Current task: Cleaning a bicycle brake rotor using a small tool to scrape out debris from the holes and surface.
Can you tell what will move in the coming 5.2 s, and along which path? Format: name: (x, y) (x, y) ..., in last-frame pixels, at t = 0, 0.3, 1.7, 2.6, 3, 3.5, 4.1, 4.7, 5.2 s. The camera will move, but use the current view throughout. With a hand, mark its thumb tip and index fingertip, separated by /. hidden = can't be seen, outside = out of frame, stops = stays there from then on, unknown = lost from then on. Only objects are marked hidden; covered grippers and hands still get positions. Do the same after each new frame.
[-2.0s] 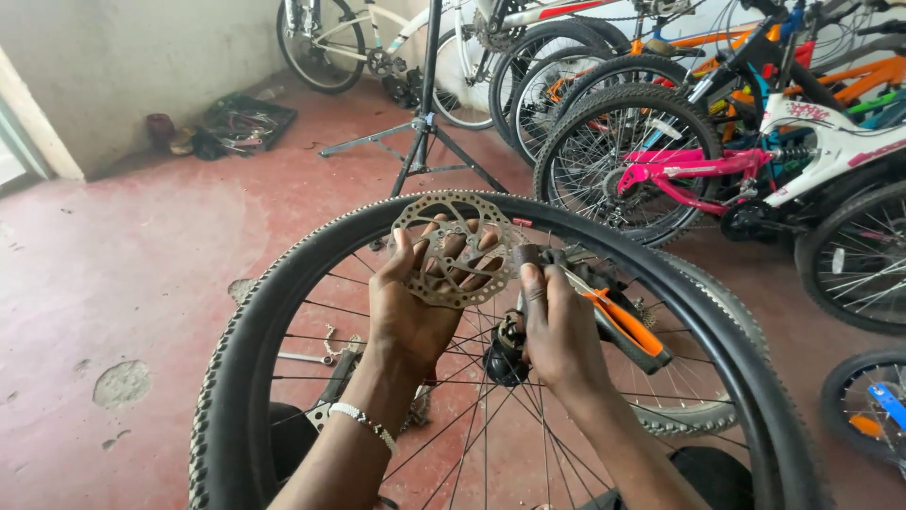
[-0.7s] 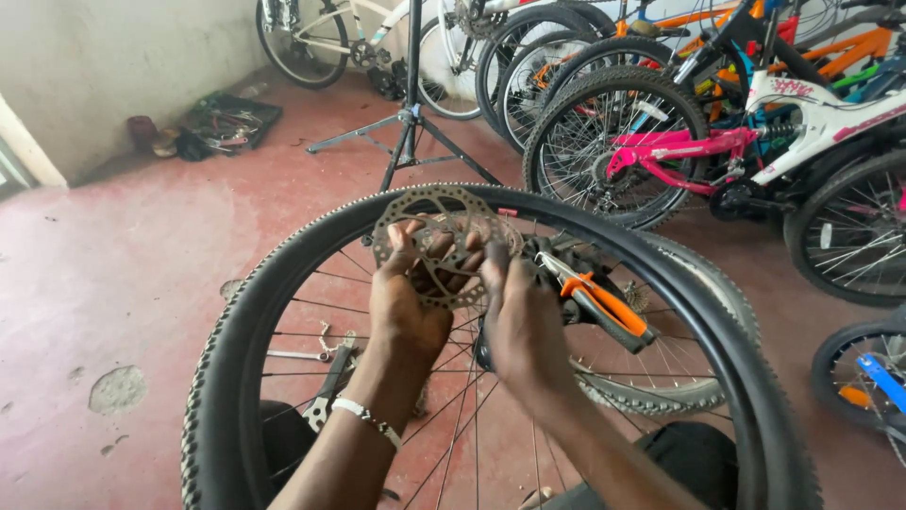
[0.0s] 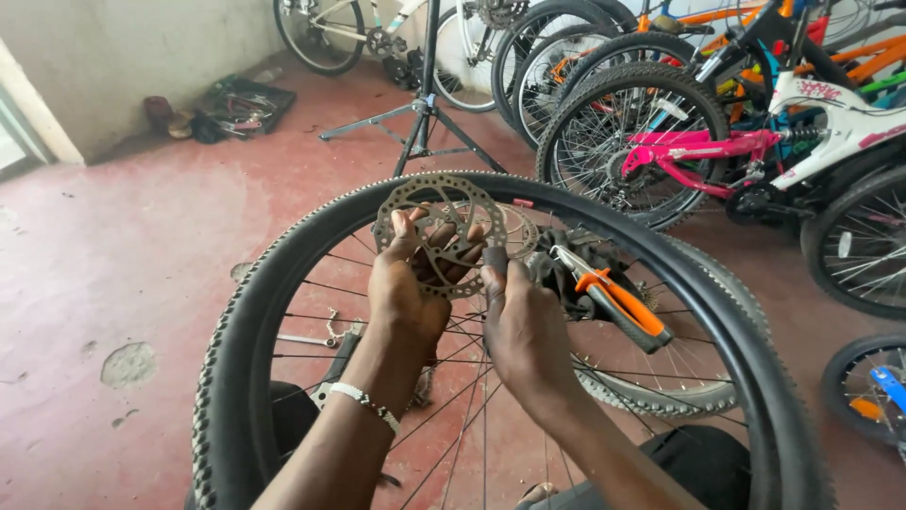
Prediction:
left hand: (390, 210)/(419, 204) (379, 210)/(411, 204) (381, 204)/(410, 202) (385, 199)/(414, 200) (386, 207)/(415, 204) (399, 213)/(430, 209) (394, 219)/(424, 215) (405, 234)/(417, 217) (389, 218)/(415, 208)
right hand: (486, 269)/(495, 287) (475, 286)/(488, 302) (476, 269)/(485, 275) (473, 275)/(486, 287) (486, 261)/(501, 283) (488, 267)/(500, 292) (489, 255)/(497, 279) (487, 260)/(500, 286) (490, 272)/(496, 288)

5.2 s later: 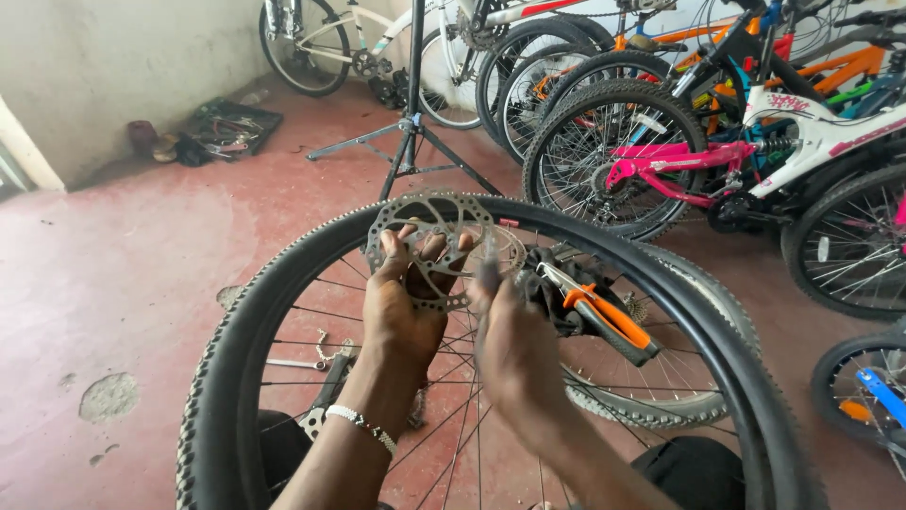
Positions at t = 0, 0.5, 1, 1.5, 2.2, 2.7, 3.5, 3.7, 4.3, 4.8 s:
metal disc brake rotor: (432, 251) (431, 245) (435, 247) (429, 246) (485, 264) (469, 265) (461, 255) (449, 257) (431, 246) (459, 243)
small dark scraping tool: (488, 273) (475, 270) (491, 268) (447, 297) (557, 257) (531, 260) (517, 273) (498, 277) (508, 260) (519, 267)
left hand: (382, 236)/(408, 226) (374, 236)/(402, 227) (389, 238)/(411, 225) (372, 239)/(400, 229) (423, 208)/(470, 216) (405, 229)/(438, 219) (413, 246)/(441, 240) (408, 253)/(452, 246) (401, 244)/(435, 235) (424, 244)/(457, 229)
right hand: (482, 289)/(488, 304) (461, 290)/(487, 309) (490, 293)/(497, 302) (436, 308)/(454, 335) (519, 267)/(537, 265) (527, 260)/(520, 291) (496, 278)/(518, 287) (478, 280)/(503, 290) (495, 269)/(519, 265) (499, 271)/(510, 284)

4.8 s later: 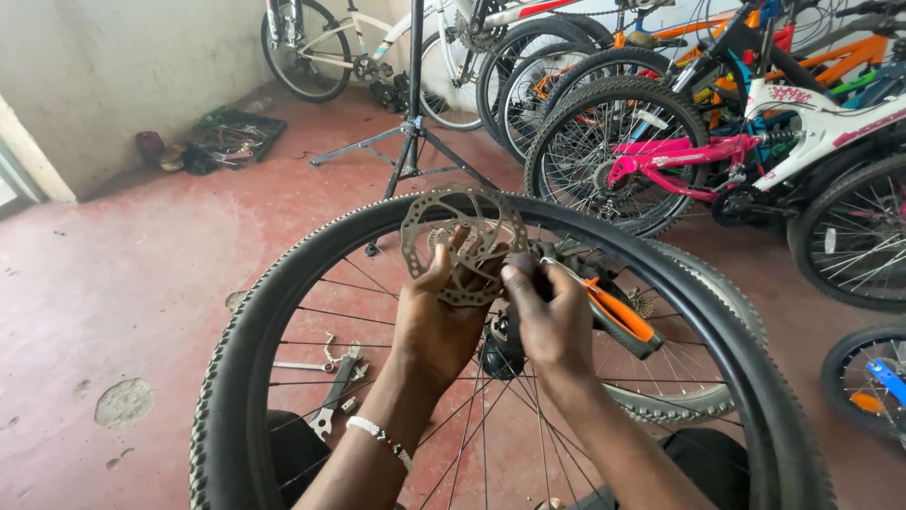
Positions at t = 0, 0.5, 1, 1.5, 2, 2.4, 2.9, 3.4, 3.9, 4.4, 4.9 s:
metal disc brake rotor: (463, 244) (462, 267) (462, 270) (471, 263) (493, 272) (486, 287) (479, 288) (468, 279) (454, 278) (467, 294) (455, 285)
small dark scraping tool: (522, 266) (521, 268) (529, 249) (540, 250) (551, 253) (538, 259) (533, 257) (536, 255) (523, 256) stops
left hand: (428, 245)/(461, 230) (431, 259)/(457, 252) (431, 252)/(454, 255) (448, 252)/(470, 254) (511, 278)/(491, 234) (515, 322)/(515, 277) (524, 314)/(519, 281) (516, 309)/(505, 275) (502, 302)/(493, 272) (523, 328)/(514, 296) (506, 314)/(496, 280)
right hand: (503, 270)/(514, 283) (506, 274)/(519, 297) (518, 252)/(524, 274) (513, 254)/(522, 277) (541, 255)/(543, 273) (531, 268)/(534, 286) (517, 265)/(534, 270) (522, 265)/(539, 279) (514, 268)/(525, 272) (509, 260)/(523, 246) (515, 260)/(529, 250)

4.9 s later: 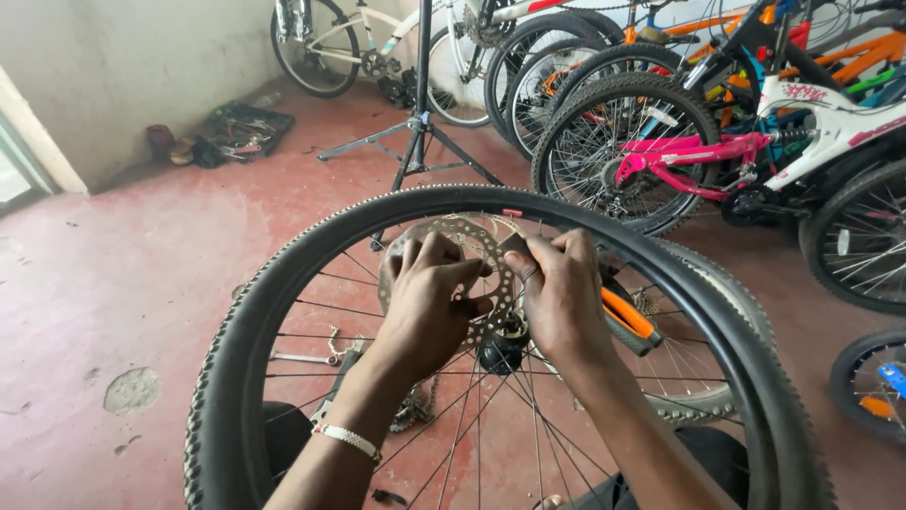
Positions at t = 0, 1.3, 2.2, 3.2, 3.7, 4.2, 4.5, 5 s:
metal disc brake rotor: (447, 279) (476, 306) (474, 306) (489, 316) (474, 295) (481, 288) (493, 283) (499, 274)
small dark scraping tool: (514, 248) (515, 246) (509, 249) (503, 244) (517, 240) (548, 255) (559, 250) (572, 244)
left hand: (498, 309)/(488, 275) (531, 341)/(517, 317) (530, 352)/(513, 318) (536, 358)/(523, 329) (520, 338)/(511, 311) (517, 328)/(524, 293) (524, 321)/(533, 286) (528, 312)/(524, 254)
right hand: (508, 255)/(523, 245) (516, 247)/(525, 248) (504, 253)/(515, 241) (505, 249)/(512, 237) (516, 249)/(521, 233) (564, 247)/(558, 264) (515, 262)/(542, 286) (531, 251)/(539, 266)

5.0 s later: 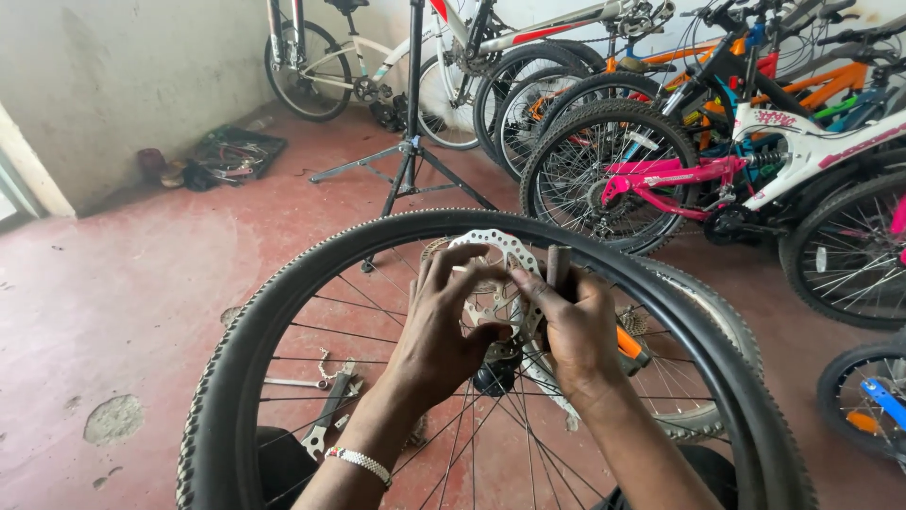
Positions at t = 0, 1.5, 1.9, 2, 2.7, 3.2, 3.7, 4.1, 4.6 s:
metal disc brake rotor: (488, 295) (438, 281) (440, 286) (449, 294) (435, 282) (444, 290) (445, 295) (450, 298) (471, 273)
small dark scraping tool: (558, 265) (493, 287) (494, 289) (514, 268) (505, 272) (498, 274) (501, 262) (504, 267) (533, 257)
left hand: (516, 332)/(511, 276) (403, 262)/(415, 252) (410, 269)/(419, 260) (420, 270)/(431, 263) (400, 262)/(412, 256) (402, 258)/(422, 262) (407, 258)/(428, 265) (421, 254)/(442, 263) (406, 236)/(447, 245)
right hand: (519, 272)/(528, 286) (481, 294)/(500, 320) (491, 287)/(495, 316) (507, 266)/(508, 298) (507, 283)/(508, 255) (491, 279)/(500, 273) (493, 267)/(501, 262) (496, 277)/(503, 267) (524, 264)/(532, 269)

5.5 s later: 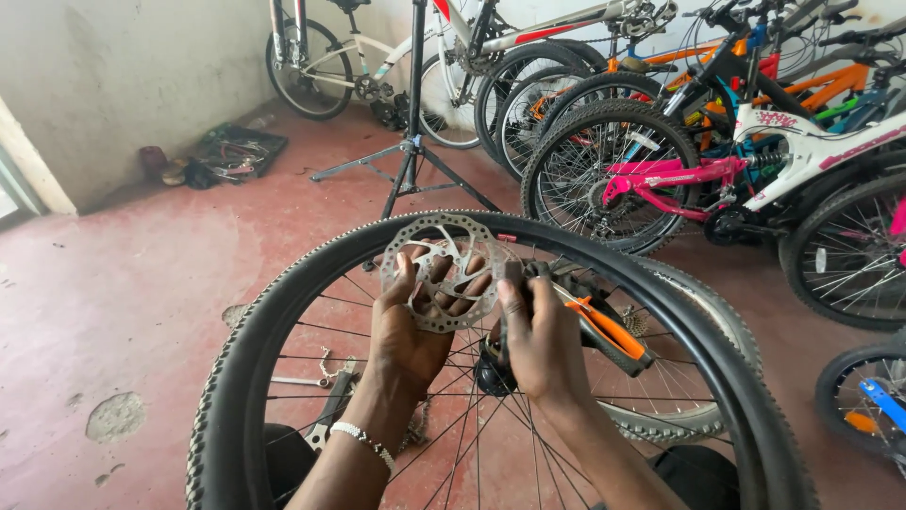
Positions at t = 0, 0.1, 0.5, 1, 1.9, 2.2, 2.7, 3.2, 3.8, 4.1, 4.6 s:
metal disc brake rotor: (443, 272) (435, 268) (414, 261) (419, 263) (416, 258) (420, 257) (424, 261) (421, 257) (418, 256) (412, 249) (417, 263)
small dark scraping tool: (511, 273) (482, 291) (454, 303) (460, 295) (459, 289) (449, 301) (469, 287) (450, 308) (442, 317) (439, 314) (457, 293)
left hand: (395, 252)/(417, 245) (393, 258)/(410, 243) (375, 259)/(396, 246) (381, 262)/(394, 242) (369, 248)/(392, 239) (384, 254)/(396, 236) (387, 257)/(401, 240) (383, 255)/(399, 237) (372, 242)/(393, 232) (366, 239)/(385, 227) (373, 238)/(397, 233)
right hand: (507, 282)/(512, 302) (475, 313)/(484, 317) (445, 318)/(467, 347) (455, 308)/(470, 336) (446, 302)/(469, 343) (448, 315)/(462, 338) (471, 300)/(486, 334) (450, 323)/(460, 339) (430, 329)/(456, 368) (437, 322)/(460, 358) (446, 307)/(474, 349)

